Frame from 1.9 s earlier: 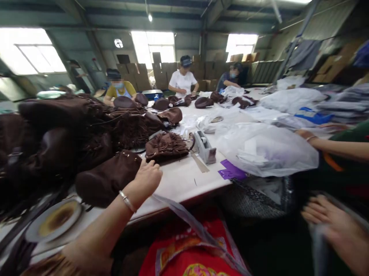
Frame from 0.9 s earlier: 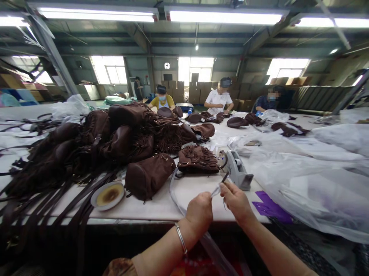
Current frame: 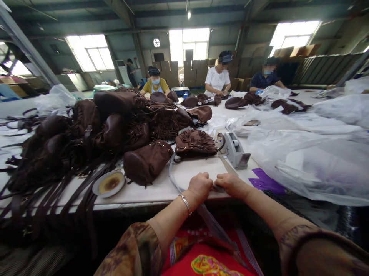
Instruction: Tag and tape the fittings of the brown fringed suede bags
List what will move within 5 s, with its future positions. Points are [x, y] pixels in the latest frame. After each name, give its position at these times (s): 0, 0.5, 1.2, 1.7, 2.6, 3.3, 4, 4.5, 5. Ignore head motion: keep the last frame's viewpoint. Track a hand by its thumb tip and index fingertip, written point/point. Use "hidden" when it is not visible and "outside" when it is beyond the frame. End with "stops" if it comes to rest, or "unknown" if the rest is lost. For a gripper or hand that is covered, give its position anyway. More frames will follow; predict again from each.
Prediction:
plastic-wrapped bag strap: [214, 186] [217, 185] [215, 183] [214, 179] [211, 178] [212, 179] [213, 179] [213, 178] [212, 176]
left hand: [210, 186]/[209, 187] [215, 185]/[216, 183] [210, 188]/[210, 185] [211, 185]/[211, 184] [213, 181]/[211, 182] [211, 183]/[211, 184] stops
right hand: [219, 186]/[218, 190] [219, 181]/[212, 180] [217, 184]/[215, 189] [217, 183]/[213, 185] [217, 175]/[215, 173] [214, 175]/[214, 177] stops

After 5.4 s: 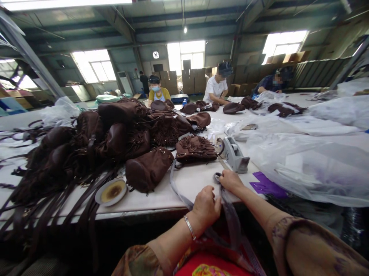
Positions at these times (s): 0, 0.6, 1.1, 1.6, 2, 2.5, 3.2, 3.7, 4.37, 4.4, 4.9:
plastic-wrapped bag strap: [218, 182] [222, 181] [215, 182] [217, 190] [218, 192] [216, 190] [216, 188] [213, 179] [206, 179] stops
left hand: [219, 199]/[216, 191] [193, 250]/[190, 250] [147, 196]/[150, 198] [203, 204]/[207, 193] [218, 208]/[216, 206] [210, 198]/[206, 199] [211, 189]/[214, 188] [212, 188]/[213, 187] [206, 188]/[208, 187] [206, 189]/[208, 188] unknown
right hand: [222, 176]/[221, 178] [225, 176]/[224, 177] [220, 178]/[221, 180] [218, 184]/[219, 186] [219, 184]/[220, 185] [218, 184]/[220, 186] [218, 186]/[218, 188] [216, 180]/[217, 183] [209, 180]/[209, 182] [209, 180]/[209, 183] [209, 179]/[209, 179]

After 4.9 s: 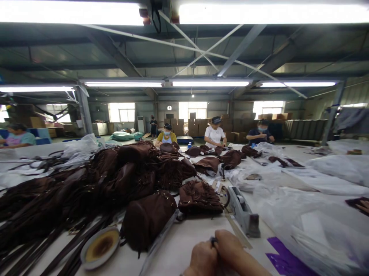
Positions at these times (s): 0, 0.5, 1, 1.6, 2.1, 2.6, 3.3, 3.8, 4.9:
plastic-wrapped bag strap: [213, 242] [214, 243] [216, 257] [215, 253] [215, 256] [215, 246] [215, 247] [211, 243] [205, 246]
right hand: [217, 240]/[217, 241] [215, 241]/[217, 241] [215, 247]/[218, 253] [215, 246]/[218, 249] [215, 249]/[218, 252] [221, 244]/[221, 246] [220, 247]/[221, 250] [216, 243]/[220, 247] [205, 235]/[207, 241]

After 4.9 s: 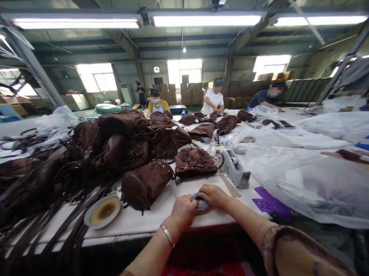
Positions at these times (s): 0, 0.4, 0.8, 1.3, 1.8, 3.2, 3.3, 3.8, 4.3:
plastic-wrapped bag strap: [200, 202] [199, 199] [199, 200] [191, 182] [190, 187] [199, 210] [199, 210] [202, 212] [200, 213]
small paper strip: [229, 185] [226, 181] [224, 181] [211, 189] [198, 194] [198, 208] [199, 208] [198, 212] [199, 215]
left hand: [200, 210]/[195, 208] [198, 209]/[197, 207] [198, 209]/[196, 207] [191, 189]/[192, 193] [189, 189]/[190, 197] [200, 216]/[194, 220] [200, 217]/[195, 222] [204, 220]/[195, 224] [205, 220]/[197, 223]
right hand: [200, 194]/[202, 197] [235, 188]/[233, 190] [232, 186]/[231, 188] [219, 193]/[217, 192] [202, 193]/[205, 199] [200, 203]/[201, 210] [200, 204]/[200, 208] [201, 205]/[198, 206] [203, 206]/[204, 212]

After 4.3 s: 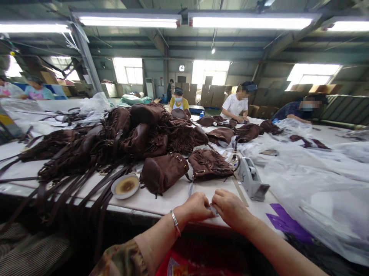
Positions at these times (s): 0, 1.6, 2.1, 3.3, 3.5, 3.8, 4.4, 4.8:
plastic-wrapped bag strap: [212, 209] [214, 212] [211, 209] [213, 199] stops
piece of clear tape: hidden hidden hidden hidden hidden hidden [264, 188] [246, 198]
left hand: [216, 216]/[207, 217] [217, 218]/[210, 218] [213, 216]/[208, 218] [213, 207]/[213, 209] [214, 206]/[213, 209] [214, 205]/[212, 209] [214, 205]/[213, 209] [215, 209]/[212, 209]
right hand: [216, 202]/[216, 208] [216, 209]/[216, 216] [216, 208]/[216, 214] unknown

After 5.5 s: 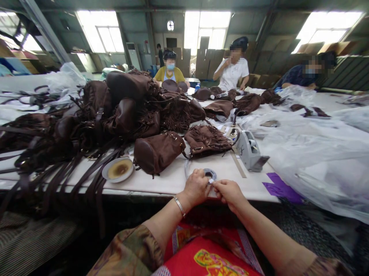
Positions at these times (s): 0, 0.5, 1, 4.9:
plastic-wrapped bag strap: [208, 177] [209, 176] [208, 170] [188, 169]
small paper strip: [210, 181] [211, 182] [211, 174] [191, 173]
left hand: [212, 185]/[207, 185] [211, 185]/[208, 187] [210, 178]/[207, 180] [208, 194]/[211, 193]
right hand: [212, 182]/[215, 189] [210, 182]/[215, 187] [210, 180]/[214, 182] [244, 154]/[242, 146]

